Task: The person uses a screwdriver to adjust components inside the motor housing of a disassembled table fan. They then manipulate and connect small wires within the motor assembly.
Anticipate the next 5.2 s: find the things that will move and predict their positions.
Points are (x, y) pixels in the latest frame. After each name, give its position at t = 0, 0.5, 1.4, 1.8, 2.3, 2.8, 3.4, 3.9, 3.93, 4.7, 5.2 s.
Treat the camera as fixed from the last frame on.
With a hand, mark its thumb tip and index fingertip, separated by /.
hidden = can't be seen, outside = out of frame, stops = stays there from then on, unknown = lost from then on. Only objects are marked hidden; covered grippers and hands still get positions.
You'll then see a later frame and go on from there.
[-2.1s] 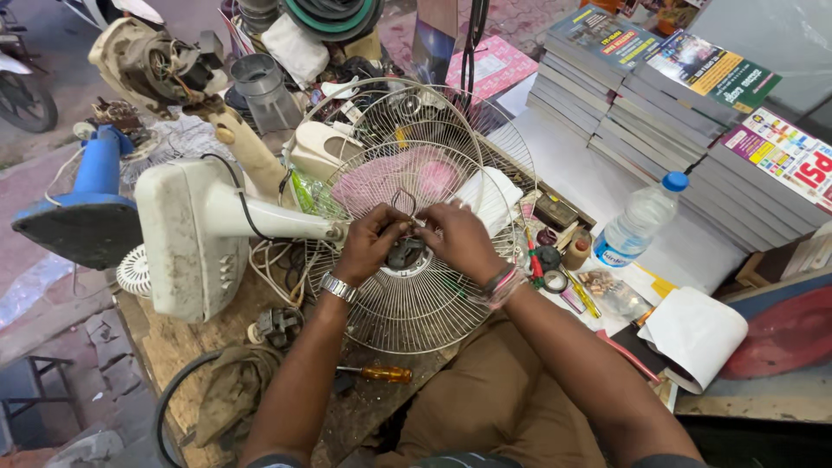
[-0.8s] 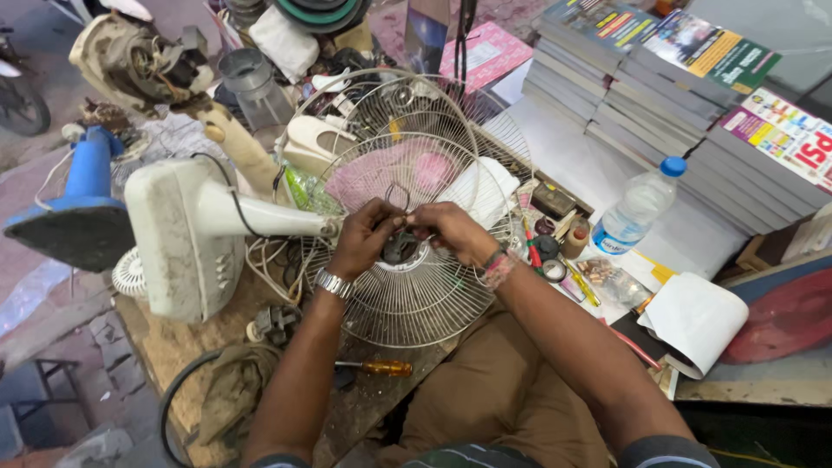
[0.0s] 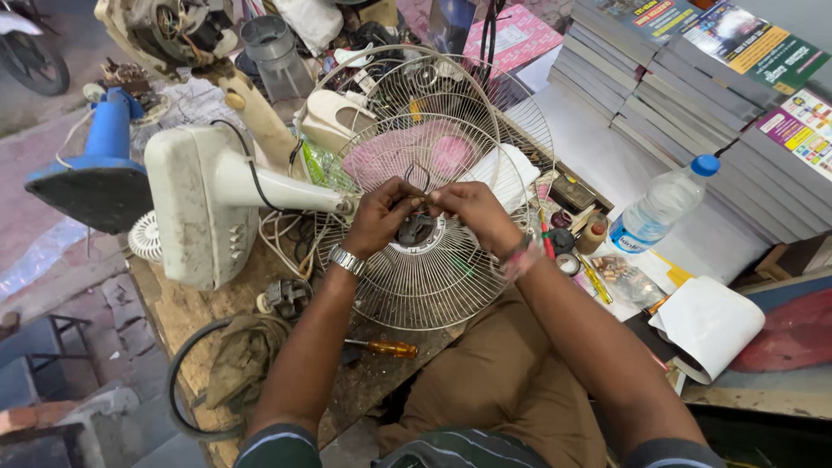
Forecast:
left hand: (417, 201)/(419, 198) (419, 201)/(420, 197) (421, 200)/(423, 194) (415, 198)/(413, 188) (402, 187)/(406, 176) (394, 167)/(396, 164) (402, 192)/(400, 180) (392, 195)/(392, 194) (392, 196)/(392, 195) (402, 205)/(402, 200) (376, 183)/(385, 181)
right hand: (435, 195)/(432, 197) (432, 204)/(437, 195) (428, 199)/(430, 202) (426, 193)/(435, 195) (419, 192)/(415, 177) (427, 197)/(428, 180) (446, 186)/(442, 175) (433, 178)/(430, 166) (429, 178)/(428, 165) (457, 184)/(471, 168) (425, 199)/(426, 187)

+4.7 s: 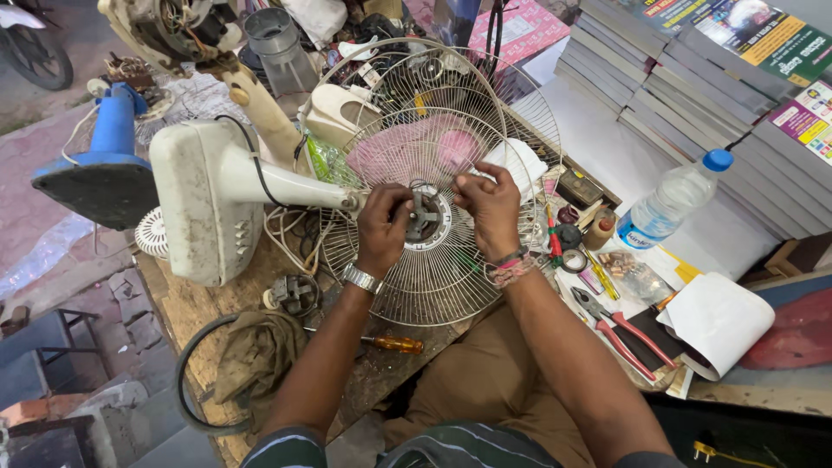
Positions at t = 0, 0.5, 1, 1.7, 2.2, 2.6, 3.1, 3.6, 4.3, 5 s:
thin fan motor wires: (426, 186) (416, 184) (421, 183) (421, 175) (425, 175) (420, 176) (413, 172) (419, 179) (408, 171) (409, 173)
left hand: (408, 200)/(408, 195) (381, 179)/(390, 176) (408, 184)/(417, 185) (401, 160)/(400, 164) (424, 164)/(424, 167) (412, 161)/(408, 158) (413, 143)/(407, 156) (409, 175)/(410, 179) (401, 153)/(400, 157) (409, 159)/(410, 159)
right hand: (463, 179)/(477, 163) (431, 194)/(432, 182) (434, 194)/(431, 185) (440, 188)/(445, 177) (435, 184)/(436, 182) (443, 179)/(438, 166) (419, 175)/(422, 171) (426, 174)/(427, 169) (418, 177)/(416, 168) (419, 178)/(417, 170)

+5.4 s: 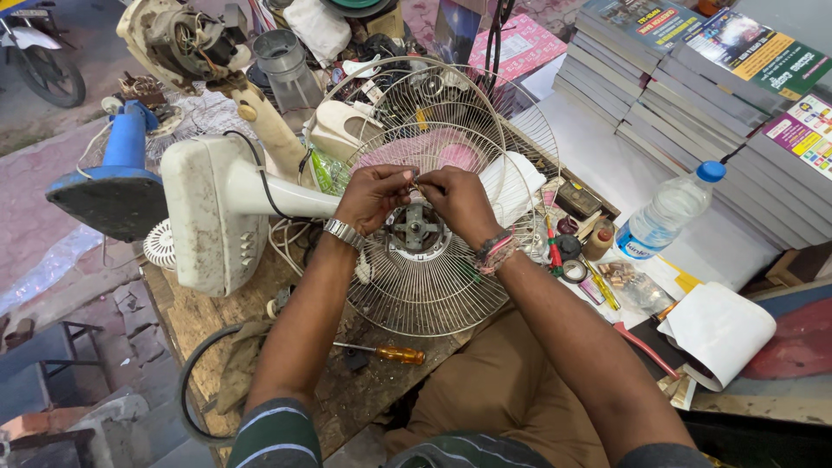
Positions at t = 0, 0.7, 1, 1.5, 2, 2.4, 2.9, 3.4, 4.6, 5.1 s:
left hand: (408, 170)/(416, 168) (412, 168)/(415, 171) (411, 171)/(415, 172) (413, 190)/(413, 188) (414, 187)/(412, 182) (414, 184)/(411, 181) (411, 191)/(409, 183) (409, 191)/(409, 184) (416, 181)/(415, 177) (402, 179)/(398, 172)
right hand: (422, 189)/(420, 180) (426, 175)/(426, 169) (425, 179)/(413, 170) (431, 180)/(431, 173) (428, 175)/(432, 188) (433, 187)/(427, 178) (419, 187)/(420, 192) (432, 191)/(428, 183) (430, 168)/(432, 165) (443, 184)/(451, 186)

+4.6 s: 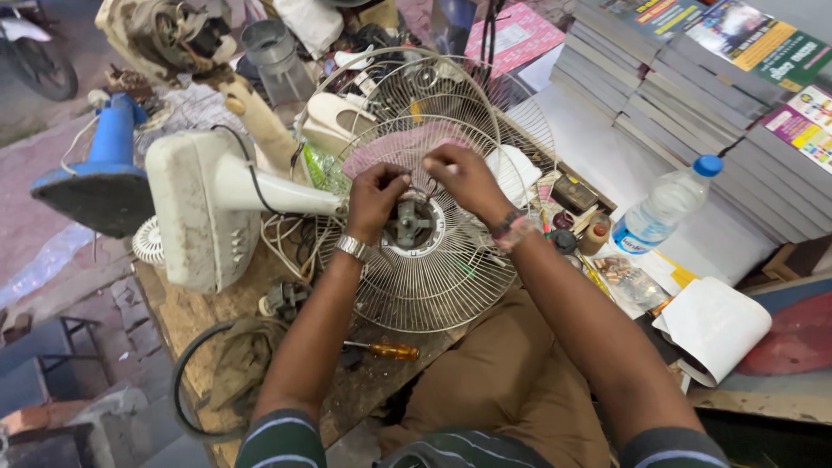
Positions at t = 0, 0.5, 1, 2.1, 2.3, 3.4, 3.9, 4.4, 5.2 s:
thin fan motor wires: (416, 181) (413, 181) (415, 187) (402, 188) (405, 191) (401, 191) (407, 185) stops
left hand: (410, 175)/(409, 171) (396, 174)/(392, 166) (403, 203)/(400, 197) (393, 194)/(392, 191) (398, 198)/(395, 192) (400, 200)/(398, 200) (398, 192)/(398, 185) (400, 195)/(399, 187) (402, 186)/(399, 182)
right hand: (424, 163)/(426, 159) (437, 178)/(446, 180) (444, 191)/(447, 195) (420, 217)/(423, 208) (414, 208)/(417, 200) (413, 213)/(415, 202) (422, 205)/(423, 195) (413, 204)/(414, 196) (416, 200)/(420, 193)

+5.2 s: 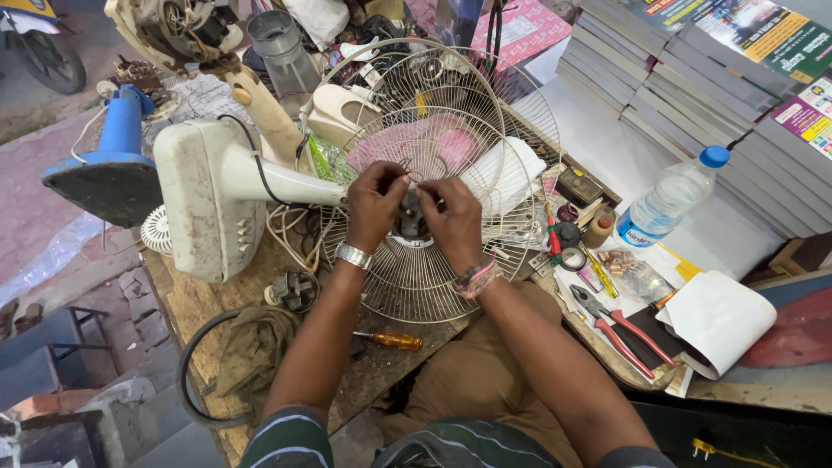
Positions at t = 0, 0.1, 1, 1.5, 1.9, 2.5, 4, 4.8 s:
left hand: (406, 178)/(404, 173) (406, 179)/(405, 176) (414, 183)/(416, 178) (416, 186)/(422, 179) (415, 194)/(422, 188) (418, 201)/(415, 196) stops
right hand: (420, 191)/(424, 185) (419, 188)/(423, 182) (420, 191)/(423, 185) (432, 192)/(411, 176) (428, 201)/(424, 186) (421, 192)/(419, 205) (419, 196)/(431, 197) (436, 205)/(435, 194)

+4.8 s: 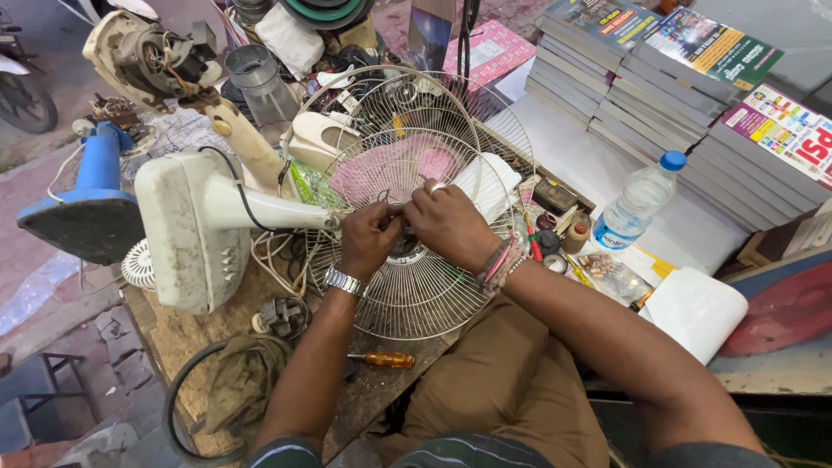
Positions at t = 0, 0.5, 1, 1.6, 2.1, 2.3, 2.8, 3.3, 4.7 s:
left hand: (401, 216)/(397, 212) (400, 218)/(397, 212) (402, 218)/(401, 210) (402, 221)/(398, 213) (398, 225)/(393, 215) (398, 225)/(394, 217) (377, 191)/(388, 199) (387, 212)/(392, 213) (382, 195)/(380, 193)
right hand: (420, 221)/(418, 211) (408, 214)/(418, 217) (412, 218)/(417, 217) (421, 194)/(420, 187) (405, 202)/(403, 192) (403, 198)/(403, 193) (411, 215)/(412, 210) (417, 214)/(415, 209) (431, 204)/(429, 192)

